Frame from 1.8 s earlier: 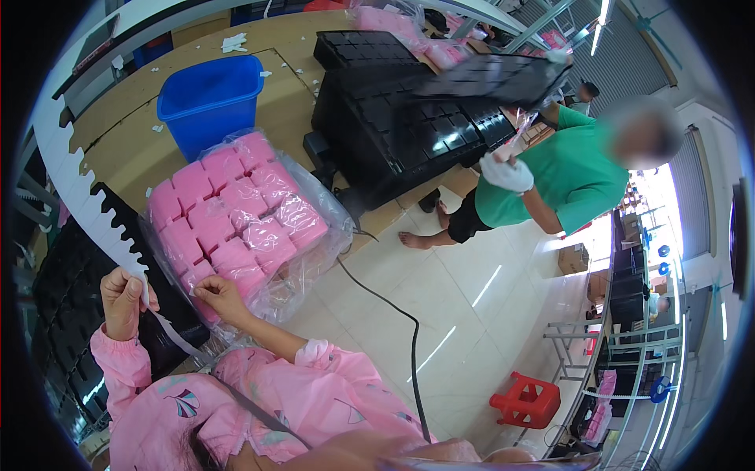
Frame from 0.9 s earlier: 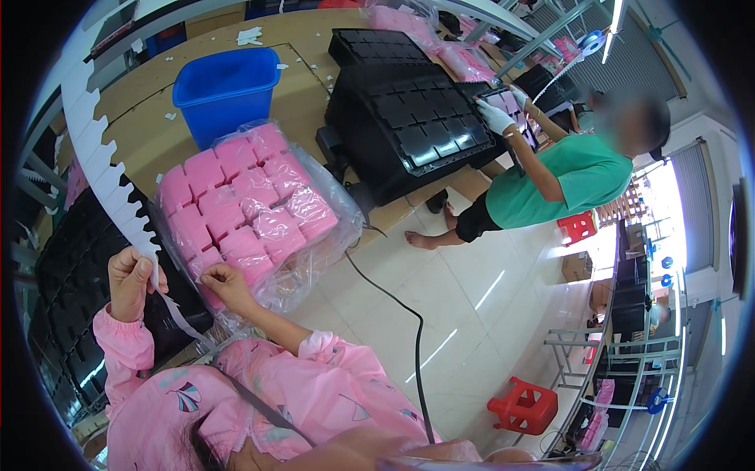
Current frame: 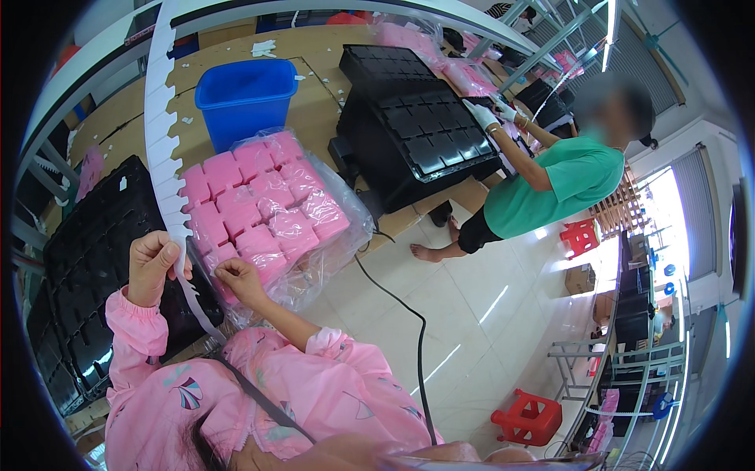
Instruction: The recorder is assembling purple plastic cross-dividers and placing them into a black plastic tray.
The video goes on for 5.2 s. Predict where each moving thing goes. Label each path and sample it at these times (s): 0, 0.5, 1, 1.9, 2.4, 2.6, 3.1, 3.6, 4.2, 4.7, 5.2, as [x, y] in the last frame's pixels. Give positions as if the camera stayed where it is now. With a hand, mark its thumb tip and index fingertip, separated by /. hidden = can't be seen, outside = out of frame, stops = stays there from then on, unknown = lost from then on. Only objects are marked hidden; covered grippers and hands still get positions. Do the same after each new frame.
long white adhesive tab strip: [166, 188] [167, 194] [174, 204] [115, 305] [74, 359] [70, 363] [72, 367] [69, 362] [67, 353] [65, 348] [66, 344]
small white adhesive tab: hidden hidden hidden [50, 237] [48, 272] [51, 267] stops
left hand: [171, 244]/[175, 257] [169, 245]/[176, 257] [173, 248]/[180, 259] [128, 358]/[147, 342] [96, 389]/[107, 381] [90, 391]/[102, 380] [90, 388]/[102, 385] [88, 384]/[100, 382] [85, 377]/[96, 373] [81, 372]/[93, 365] [82, 368]/[94, 362]
right hand: [216, 271]/[217, 272] [215, 271]/[216, 271] [217, 274]/[217, 274] [78, 188]/[80, 188] [59, 243]/[62, 242] stops

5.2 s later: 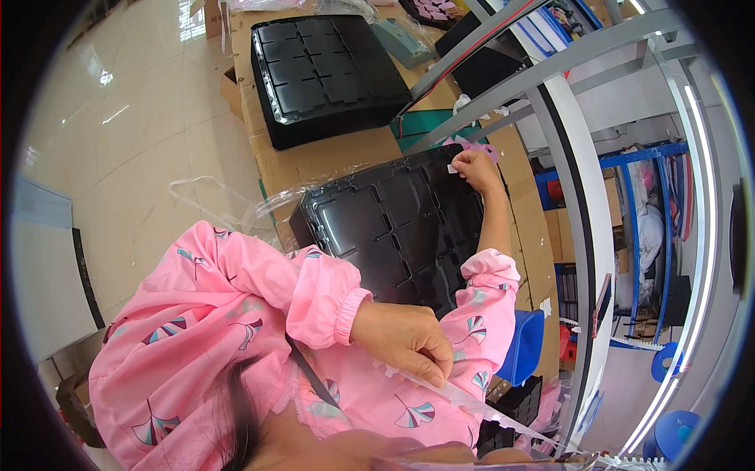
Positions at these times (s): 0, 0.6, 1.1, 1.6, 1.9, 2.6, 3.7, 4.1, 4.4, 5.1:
long white adhesive tab strip: [478, 406] [476, 410] [474, 414] [470, 431] [479, 380] [471, 407] [492, 410] [478, 422] stops
small white adhesive tab: hidden hidden hidden hidden hidden hidden hidden [377, 241] [356, 216] [353, 218]
left hand: [439, 384]/[434, 385] [436, 387]/[430, 387] [434, 391]/[428, 391] [422, 394]/[420, 391] [456, 364]/[458, 360] [451, 391]/[451, 387] [450, 375]/[449, 372] [307, 326]/[321, 322] [288, 260]/[301, 255] [295, 242]/[306, 235]
right hand: [453, 163]/[453, 166] [453, 165]/[454, 165] [454, 164]/[457, 163] [480, 215]/[494, 204] [486, 360]/[488, 354] [441, 390]/[450, 394] [455, 383]/[457, 386] [387, 240]/[387, 240] [365, 210]/[368, 212] [360, 216]/[360, 215]

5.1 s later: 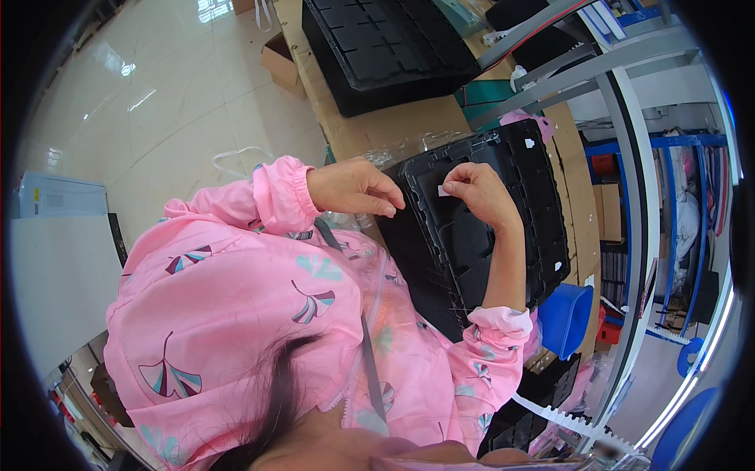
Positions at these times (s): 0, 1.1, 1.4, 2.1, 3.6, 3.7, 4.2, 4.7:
small white adhesive tab: [444, 190] [435, 194] [438, 191] [435, 190] [432, 193] [431, 195] [469, 243] [495, 275]
left hand: [393, 215]/[400, 206] [418, 184]/[425, 176] [445, 181]/[452, 176] [434, 180]/[441, 181] [429, 185]/[424, 179] [422, 188]/[420, 182] [467, 235]/[464, 232] [497, 271]/[500, 274]
right hand: [449, 188]/[448, 187] [438, 192]/[441, 187] [462, 181]/[474, 162] [498, 280]/[500, 274] [489, 297]/[491, 291] [491, 301]/[493, 295] [499, 325]/[502, 321] [486, 322]/[489, 320]

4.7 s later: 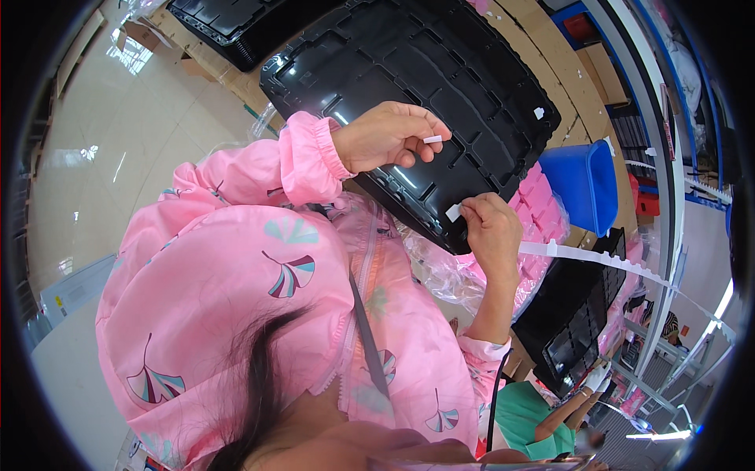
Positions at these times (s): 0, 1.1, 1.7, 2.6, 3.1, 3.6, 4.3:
small white adhesive tab: [433, 139] [417, 150] [417, 159] [419, 165] [419, 166] [419, 144] [397, 125]
small white adhesive tab: [454, 212] [453, 210] [449, 214] [450, 217] [451, 228] [424, 147] [397, 128]
left hand: [436, 133]/[444, 137] [447, 132]/[447, 143] [448, 147]/[445, 159] [453, 158]/[448, 171] [452, 161]/[448, 172] [446, 124]/[447, 147] [426, 104]/[425, 125]
right hand: [468, 208]/[470, 204] [465, 212]/[468, 207] [461, 217]/[463, 216] [461, 223]/[463, 220] [460, 237]/[460, 234] [468, 141]/[472, 131] [545, 118]/[544, 116]

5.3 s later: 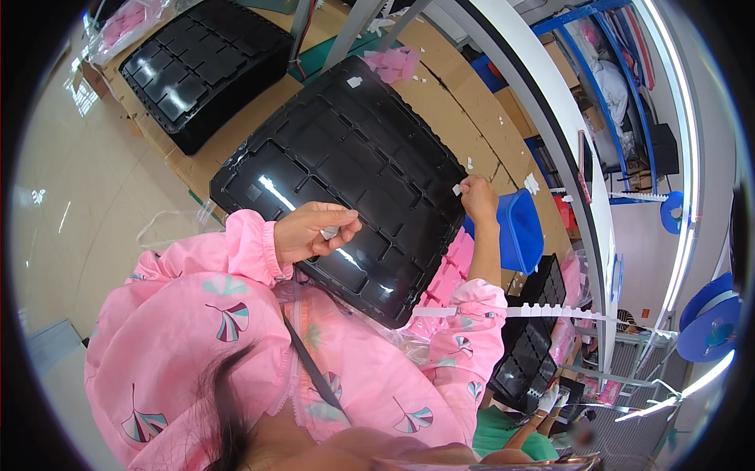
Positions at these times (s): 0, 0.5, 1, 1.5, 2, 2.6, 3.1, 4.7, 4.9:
small white adhesive tab: [354, 81] [354, 81] [354, 81] [354, 81] [354, 81] [357, 82] [354, 83] [435, 170] [441, 173]
small white adhesive tab: [329, 232] [329, 234] [330, 236] [332, 234] [333, 184] hidden hidden [435, 169] [440, 172]
small white adhesive tab: [329, 232] [329, 234] [330, 236] [332, 234] hidden hidden hidden [435, 169] [440, 172]
small white adhesive tab: [457, 190] [458, 190] [458, 189] [425, 204] hidden hidden hidden [437, 174] [444, 177]
left hand: [352, 211]/[353, 229] [351, 212]/[353, 229] [353, 214]/[355, 232] [354, 208]/[360, 229] [368, 159]/[365, 179] [357, 79]/[360, 78] [357, 78]/[355, 76] [457, 131]/[455, 163] [472, 149]/[464, 171]
right hand: [464, 186]/[463, 185] [464, 187]/[464, 186] [464, 188]/[465, 189] [432, 216]/[432, 216] [385, 227]/[390, 211] [405, 235]/[407, 230] unknown

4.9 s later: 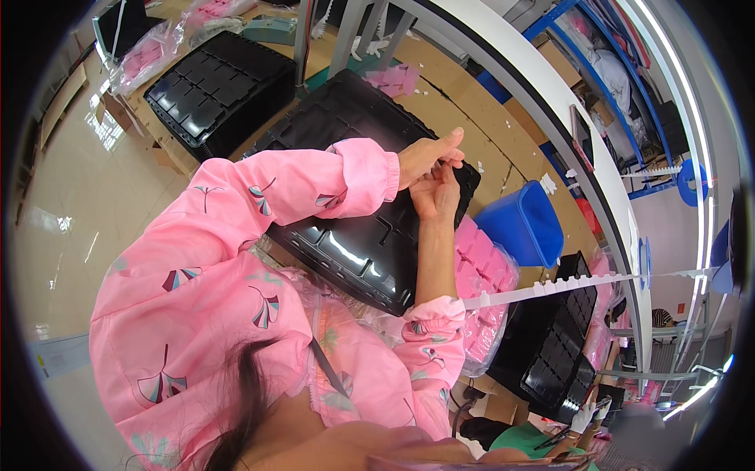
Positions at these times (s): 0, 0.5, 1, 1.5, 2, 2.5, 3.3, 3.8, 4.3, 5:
small white adhesive tab: [436, 160] [452, 171] [543, 220] hidden hidden hidden hidden hidden hidden hidden
small white adhesive tab: [436, 160] [450, 170] [541, 220] hidden hidden hidden hidden hidden hidden hidden
small white adhesive tab: [436, 160] [450, 170] [541, 220] hidden hidden hidden hidden hidden hidden hidden
small white adhesive tab: [436, 160] [450, 170] [541, 220] hidden hidden hidden hidden hidden hidden hidden
pink cross-slotted divider sheet: hidden hidden [466, 276] [466, 276] [458, 288] [458, 286] [503, 250] [397, 165] [359, 143] [338, 106]
left hand: [456, 127]/[459, 157] [454, 125]/[460, 151] [283, 164]/[309, 180] [295, 177]/[316, 188] [324, 215]/[336, 214] [404, 227]/[409, 222] [483, 258]/[492, 221] [425, 158]/[430, 154] [340, 141]/[341, 142] [330, 152]/[333, 137]
right hand: [449, 160]/[437, 152] [467, 161]/[460, 155] [563, 215]/[555, 213] [485, 234]/[486, 233] [460, 235]/[465, 238] [465, 241]/[468, 244] [559, 213]/[556, 212] [485, 98]/[483, 95] [466, 218]/[484, 217] [440, 183]/[479, 149]

